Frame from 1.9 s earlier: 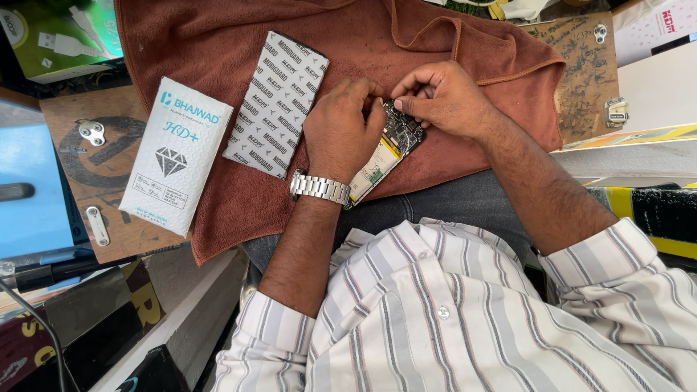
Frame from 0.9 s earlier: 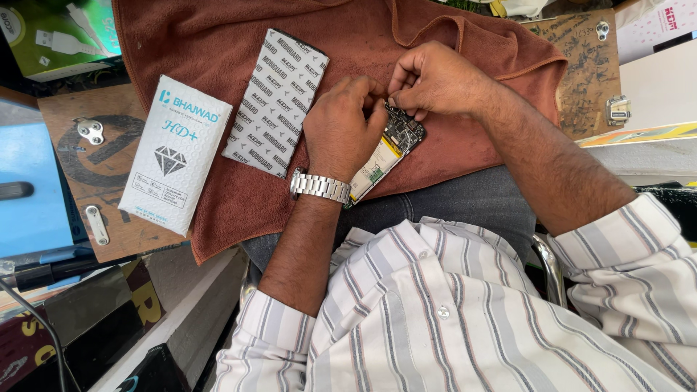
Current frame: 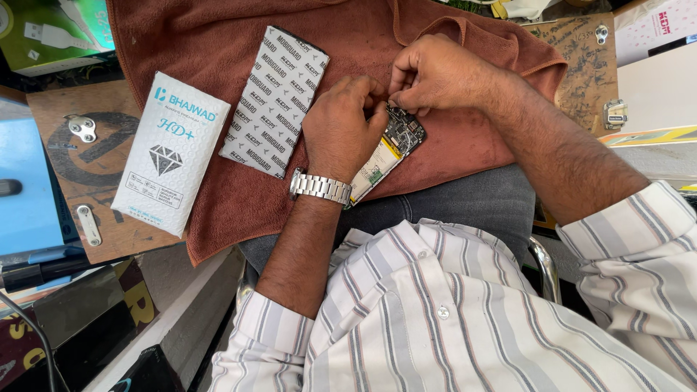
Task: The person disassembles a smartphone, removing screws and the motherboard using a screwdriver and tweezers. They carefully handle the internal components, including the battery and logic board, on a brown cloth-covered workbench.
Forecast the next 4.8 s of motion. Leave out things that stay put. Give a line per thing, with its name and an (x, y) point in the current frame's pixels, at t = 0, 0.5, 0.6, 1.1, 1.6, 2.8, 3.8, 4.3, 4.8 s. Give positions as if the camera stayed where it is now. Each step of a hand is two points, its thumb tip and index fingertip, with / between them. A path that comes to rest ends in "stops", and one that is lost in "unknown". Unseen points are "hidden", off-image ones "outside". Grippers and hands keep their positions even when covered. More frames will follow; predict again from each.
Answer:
left hand: (382, 106)/(375, 94) (382, 107)/(375, 96) (383, 105)/(376, 97) (383, 105)/(376, 95) (383, 105)/(376, 95) (384, 104)/(379, 94) (385, 108)/(376, 99) (388, 103)/(384, 95) (395, 103)/(391, 96)
right hand: (396, 101)/(400, 95) (396, 104)/(397, 98) (395, 103)/(396, 99) (397, 100)/(401, 95) (393, 102)/(396, 97) (401, 98)/(401, 95) (395, 105)/(404, 99) (428, 87)/(421, 83) (434, 113)/(430, 98)

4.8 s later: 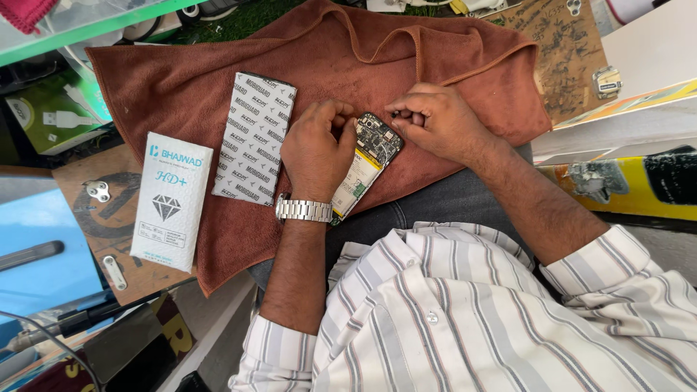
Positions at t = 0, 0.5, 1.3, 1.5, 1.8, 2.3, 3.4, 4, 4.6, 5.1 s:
opened smartphone with yellow-edged battery: (359, 169) (359, 169) (358, 162) (356, 147) (335, 129) (348, 123) (354, 124) stops
black phone motherboard: (378, 138) (378, 138) (376, 137) (368, 115) (345, 97) (357, 87) (358, 86) (365, 84) (371, 88) (367, 82)
red tweezers: hidden hidden hidden hidden hidden hidden (457, 92) (462, 93) (470, 91) (463, 106)
left hand: (353, 122)/(348, 116) (353, 123)/(348, 116) (371, 183)/(354, 105) (376, 161)/(347, 73) (373, 135)/(319, 47) (377, 129)/(319, 47) (381, 125)/(332, 52) (385, 130)/(391, 103) (385, 130)/(369, 93) (388, 127)/(374, 99)
right hand: (395, 124)/(388, 110) (398, 115)/(392, 104) (408, 104)/(405, 94) (452, 67)/(452, 54) outside outside (411, 93)/(425, 73) (417, 85)/(425, 74) (432, 89)/(437, 81) (424, 101)/(430, 91)

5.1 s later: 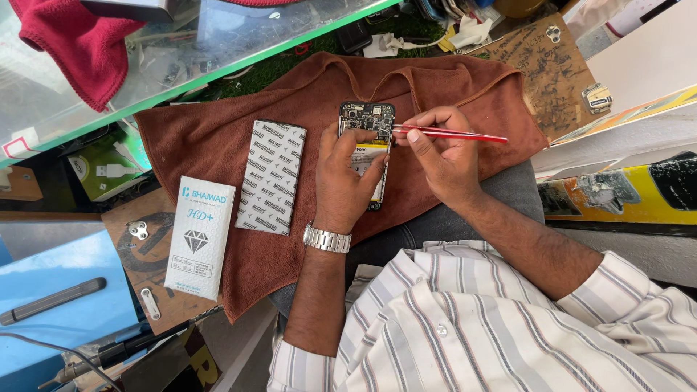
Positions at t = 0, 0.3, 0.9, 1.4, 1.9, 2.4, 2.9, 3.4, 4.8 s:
red tweezers: (451, 134) (456, 126) (460, 115) (458, 117) (455, 129) (451, 130) (444, 136) (439, 138) (440, 148)
left hand: (386, 158)/(370, 135) (387, 160)/(372, 136) (386, 163)/(369, 136) (393, 158)/(365, 132) (388, 159)/(359, 132) (388, 155)/(350, 136) (387, 155)/(349, 131) (386, 157)/(348, 135) (388, 151)/(360, 151)
right hand: (415, 133)/(420, 123) (420, 123)/(426, 111) (423, 118)/(438, 104) (421, 121)/(437, 107) (415, 132)/(431, 116) (414, 134)/(427, 120) (405, 142)/(418, 128) (402, 145)/(413, 132) (407, 148)/(417, 139)

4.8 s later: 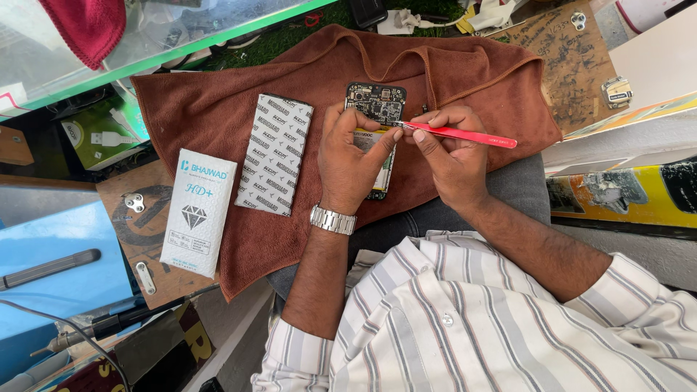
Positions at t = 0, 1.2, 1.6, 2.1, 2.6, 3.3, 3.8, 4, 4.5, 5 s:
opened smartphone with yellow-edged battery: (371, 139) (378, 136) (379, 136) (378, 138) (369, 149) (355, 158) (349, 152) stops
black phone motherboard: (376, 105) (374, 103) (375, 102) (376, 102) (383, 107) (412, 121) (393, 124) (356, 107) (338, 101) (387, 109)
red tweezers: (456, 134) (466, 123) (463, 127) (457, 129) (455, 123) (484, 133) (481, 127) (466, 113) (434, 138) (438, 138)
left hand: (401, 134)/(371, 133) (399, 134)/(394, 119) (398, 133)/(388, 122) (396, 135)/(382, 125) (398, 138)/(355, 108) (356, 147)/(320, 107) (387, 129)/(374, 106) (352, 114)/(342, 100) (329, 106)/(323, 97) (373, 133)/(367, 128)
right hand: (422, 133)/(433, 123) (430, 125)/(437, 115) (424, 128)/(430, 120) (420, 130)/(426, 120) (429, 118)/(436, 109) (461, 126)/(469, 119) (463, 129)/(467, 117) (462, 133)/(467, 118) (432, 140)/(437, 127) (410, 134)/(408, 125)

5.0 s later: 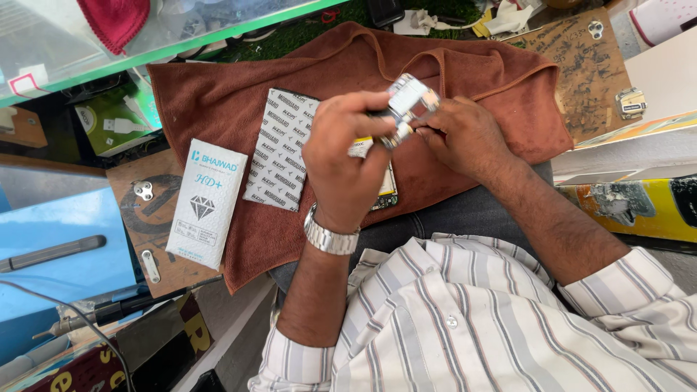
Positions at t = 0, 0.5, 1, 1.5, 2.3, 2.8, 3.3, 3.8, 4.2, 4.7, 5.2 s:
black phone motherboard: (405, 108) (433, 129) (440, 135) (438, 136) (435, 137) (433, 139) (431, 140) (450, 138) (451, 140) (448, 109) (430, 86)
left hand: (389, 131)/(384, 126) (422, 152)/(420, 152) (431, 155)/(427, 158) (424, 157)/(425, 156) (427, 156)/(424, 154) (427, 157)/(423, 157) (426, 156)/(422, 156) (448, 163)/(427, 164) (449, 163)/(434, 163) (391, 142)/(356, 103) (383, 150)/(345, 100)
right hand: (423, 135)/(422, 125) (476, 116)/(474, 108) (449, 167)/(456, 152) (441, 169)/(445, 156) (442, 167)/(450, 154) (442, 170)/(444, 157) (442, 167)/(442, 156) (455, 174)/(467, 165) (453, 178)/(457, 173) (465, 116)/(467, 107) (452, 90)/(458, 76)

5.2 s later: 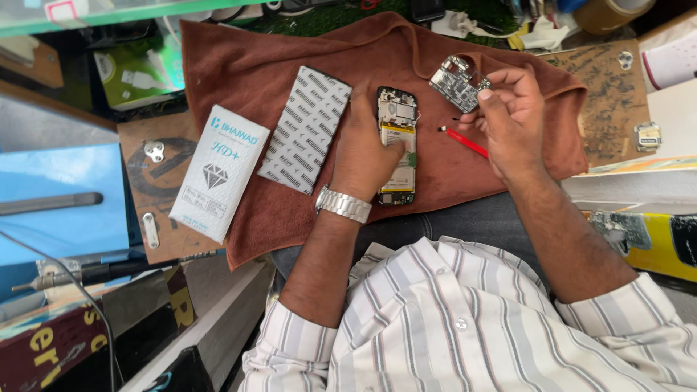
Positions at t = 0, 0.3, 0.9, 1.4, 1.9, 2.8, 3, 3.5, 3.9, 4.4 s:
opened smartphone with yellow-edged battery: (396, 146) (428, 134) (425, 131) (426, 133) (424, 132) (408, 135) (412, 142) (422, 142) stops
black phone motherboard: (460, 85) (478, 73) (439, 99) (442, 102) (441, 102) (418, 100) (428, 110) (439, 114) stops
red tweezers: (472, 146) (472, 146) (472, 146) (472, 146) (472, 146) (478, 145) (484, 124) (510, 57) (508, 57) (498, 74)
left hand: (405, 143)/(374, 88) (431, 129)/(432, 94) (431, 126)/(433, 90) (420, 114)/(434, 94) (410, 105)/(430, 98) (390, 98)/(410, 101) (397, 105)/(414, 101) (418, 133)/(429, 76) (417, 131)/(430, 78) (419, 125)/(429, 78)
right hand: (482, 92)/(489, 78) (509, 80)/(516, 69) (474, 104)/(475, 95) (472, 98)/(476, 91) (472, 97)/(475, 91) (479, 151)/(485, 137) (490, 139)/(494, 130) (514, 53)/(502, 51) (475, 71)/(501, 51) (463, 81)/(488, 70)

